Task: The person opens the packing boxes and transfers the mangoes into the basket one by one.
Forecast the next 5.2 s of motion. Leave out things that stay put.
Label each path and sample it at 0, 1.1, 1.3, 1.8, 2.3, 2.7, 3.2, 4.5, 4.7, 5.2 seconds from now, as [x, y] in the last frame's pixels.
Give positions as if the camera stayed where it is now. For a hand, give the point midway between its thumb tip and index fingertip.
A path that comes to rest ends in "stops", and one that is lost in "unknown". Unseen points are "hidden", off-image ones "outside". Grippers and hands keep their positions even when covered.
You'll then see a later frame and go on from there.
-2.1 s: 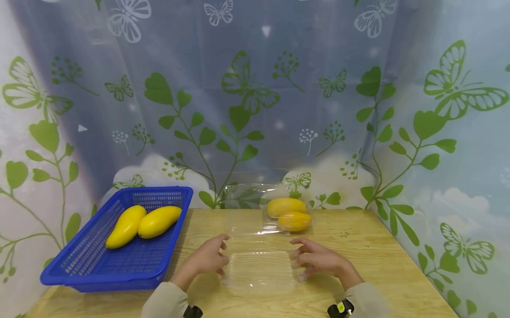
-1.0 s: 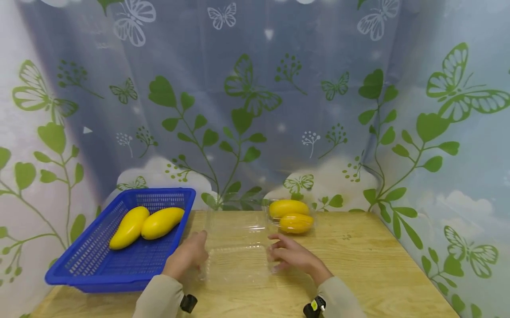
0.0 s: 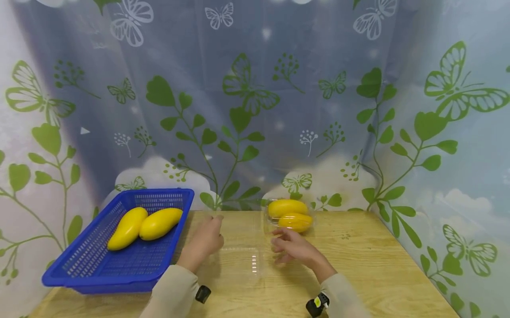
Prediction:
clear plastic clamshell mango box: [288, 218] [289, 218] [289, 217] [291, 218] [297, 224] [305, 230] [308, 239] [304, 247] stops
orange-yellow mango: [296, 223] [295, 223] [294, 223] [296, 224] [302, 230] [309, 237] [312, 246] [308, 256] stops
left hand: [222, 223] [270, 206] [270, 208] [273, 211] [280, 218] [287, 224] [290, 232] [285, 243] stops
right hand: [273, 231] [309, 206] [307, 207] [307, 210] [314, 216] [320, 223] [325, 231] [321, 240] [321, 239] [314, 240]

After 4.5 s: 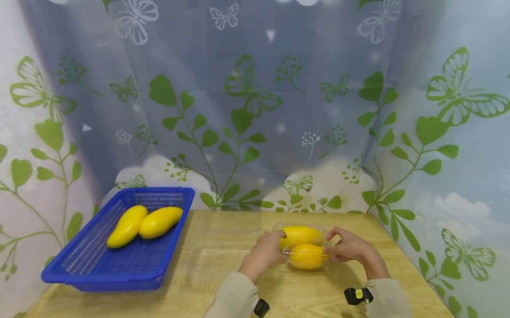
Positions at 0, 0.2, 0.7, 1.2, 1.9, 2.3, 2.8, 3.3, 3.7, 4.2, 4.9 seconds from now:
right hand: [321, 241] [320, 240] [314, 241] [312, 242] [312, 249] [311, 247] [312, 245] [314, 240] [319, 237] [324, 239] [320, 239]

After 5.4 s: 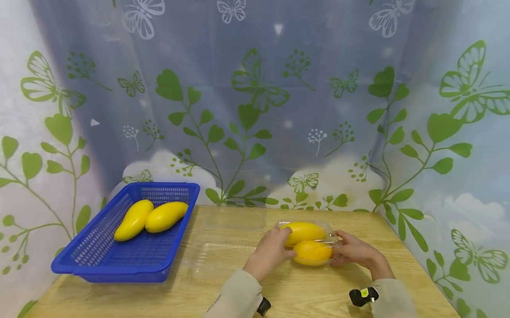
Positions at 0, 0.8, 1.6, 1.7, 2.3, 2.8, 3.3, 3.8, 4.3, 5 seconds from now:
left hand: [292, 239] [289, 243] [291, 241] [290, 239] [284, 229] [283, 213] [293, 224] [307, 241] [315, 249] [311, 250]

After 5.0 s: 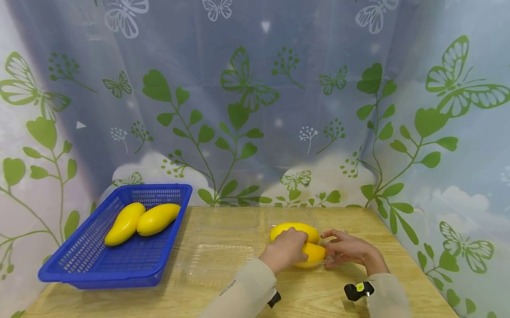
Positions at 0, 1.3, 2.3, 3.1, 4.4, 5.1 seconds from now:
orange-yellow mango: [306, 254] [307, 254] [307, 253] [307, 253] [307, 249] [302, 242]

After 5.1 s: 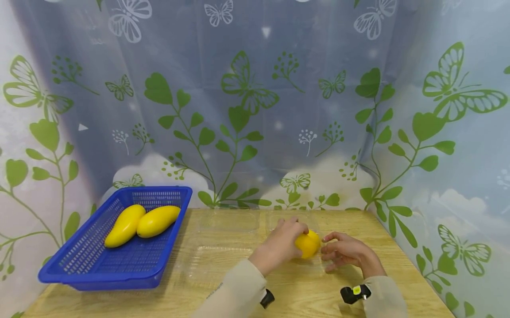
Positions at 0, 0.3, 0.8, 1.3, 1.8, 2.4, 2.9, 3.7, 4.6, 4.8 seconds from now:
orange-yellow mango: [301, 245] [292, 242] [278, 236] [262, 229] [250, 226] [237, 222] [223, 218] [188, 218] [150, 219] [142, 220]
left hand: [302, 240] [294, 236] [281, 232] [265, 226] [254, 222] [240, 218] [227, 213] [195, 215] [160, 216] [152, 216]

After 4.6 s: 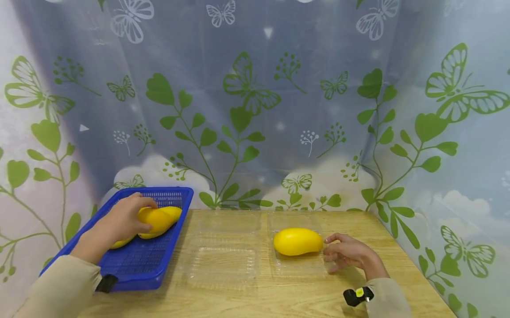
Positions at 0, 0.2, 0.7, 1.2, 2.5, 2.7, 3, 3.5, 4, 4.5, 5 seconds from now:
orange-yellow mango: [152, 220] [144, 221] [128, 229] [122, 240] [118, 249] [118, 251] [117, 255] stops
left hand: [162, 217] [154, 216] [138, 221] [134, 230] [131, 237] [130, 238] [127, 238] [136, 230] [166, 222] [203, 217] [233, 217]

